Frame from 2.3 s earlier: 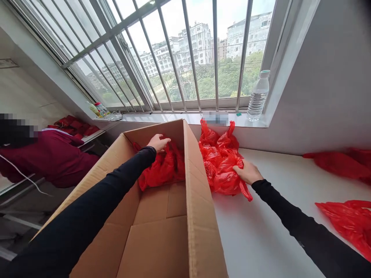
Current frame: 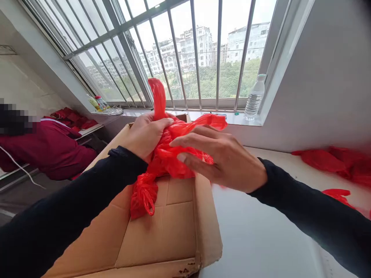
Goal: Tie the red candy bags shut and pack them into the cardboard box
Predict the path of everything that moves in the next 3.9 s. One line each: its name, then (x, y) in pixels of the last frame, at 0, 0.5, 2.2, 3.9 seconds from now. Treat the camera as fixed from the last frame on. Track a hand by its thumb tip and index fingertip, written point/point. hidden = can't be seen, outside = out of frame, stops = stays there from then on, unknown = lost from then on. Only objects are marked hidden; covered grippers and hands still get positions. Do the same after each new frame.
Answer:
red candy bag: (177, 151) (162, 186) hidden hidden
red candy bag: (225, 173) (224, 173) (164, 191) hidden
left hand: (176, 122)/(176, 122) (157, 166)/(155, 163) (172, 148)/(172, 147) (171, 154)/(169, 151)
right hand: (190, 150)/(178, 148) (222, 163)/(226, 161) unknown

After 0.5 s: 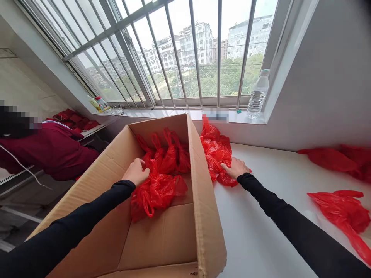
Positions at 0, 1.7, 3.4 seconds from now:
red candy bag: (226, 174) (165, 194) hidden
left hand: (158, 168)/(155, 165) (172, 149)/(173, 148) (172, 155)/(170, 152)

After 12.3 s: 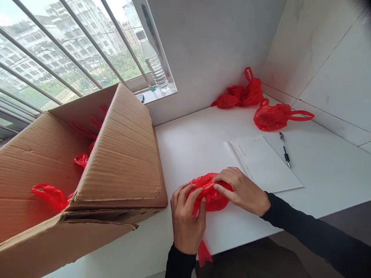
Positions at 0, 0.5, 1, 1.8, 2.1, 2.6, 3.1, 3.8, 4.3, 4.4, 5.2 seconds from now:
red candy bag with long handles: (210, 193) (217, 188) (214, 188) (211, 192) (210, 193) (213, 193) (214, 190) (219, 203) (215, 201) (215, 196) (222, 202)
left hand: (201, 199)/(200, 189) (194, 196)/(189, 192) (191, 199)/(188, 195) (194, 200)/(187, 190) (192, 196)/(192, 211) (187, 200)/(190, 212) (194, 202)/(181, 193) (196, 166)/(196, 175) (198, 163)/(207, 179) (195, 163)/(206, 170) (204, 183)/(209, 174)
right hand: (218, 184)/(215, 182) (234, 173)/(231, 161) (249, 197)/(248, 189) (227, 187)/(229, 188) (228, 185)/(221, 189) (240, 195)/(233, 202) (235, 177)/(230, 174) (253, 124)/(248, 128) (211, 165)/(208, 163) (216, 166)/(213, 168) (210, 177)/(206, 182)

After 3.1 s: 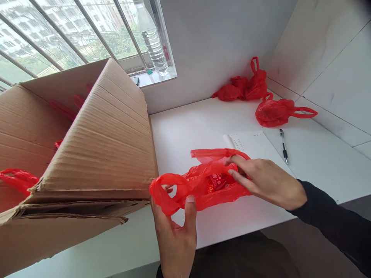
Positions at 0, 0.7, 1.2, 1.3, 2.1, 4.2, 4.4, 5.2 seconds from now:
red candy bag with long handles: (212, 184) (223, 199) (216, 196) (215, 190) (221, 197) hidden hidden hidden
red candy bag with loop handles: (274, 112) (274, 112) (274, 112) (274, 112) (274, 112) (274, 112) (274, 112) (233, 131)
left hand: (190, 196)/(176, 186) (197, 156)/(195, 166) (198, 153)/(207, 171) (195, 153)/(207, 161) (203, 176)/(208, 166) unknown
right hand: (234, 171)/(229, 168) (273, 106)/(265, 111) (214, 155)/(210, 154) (219, 157)/(215, 159) (209, 170)/(205, 175) unknown

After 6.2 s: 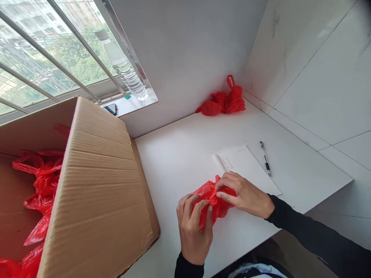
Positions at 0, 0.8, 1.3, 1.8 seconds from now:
left hand: (207, 210)/(207, 201) (189, 209)/(193, 210) (186, 208)/(184, 201) (183, 214)/(187, 204)
right hand: (220, 191)/(219, 190) (246, 174)/(245, 162) (231, 202)/(220, 195) (224, 202)/(228, 214)

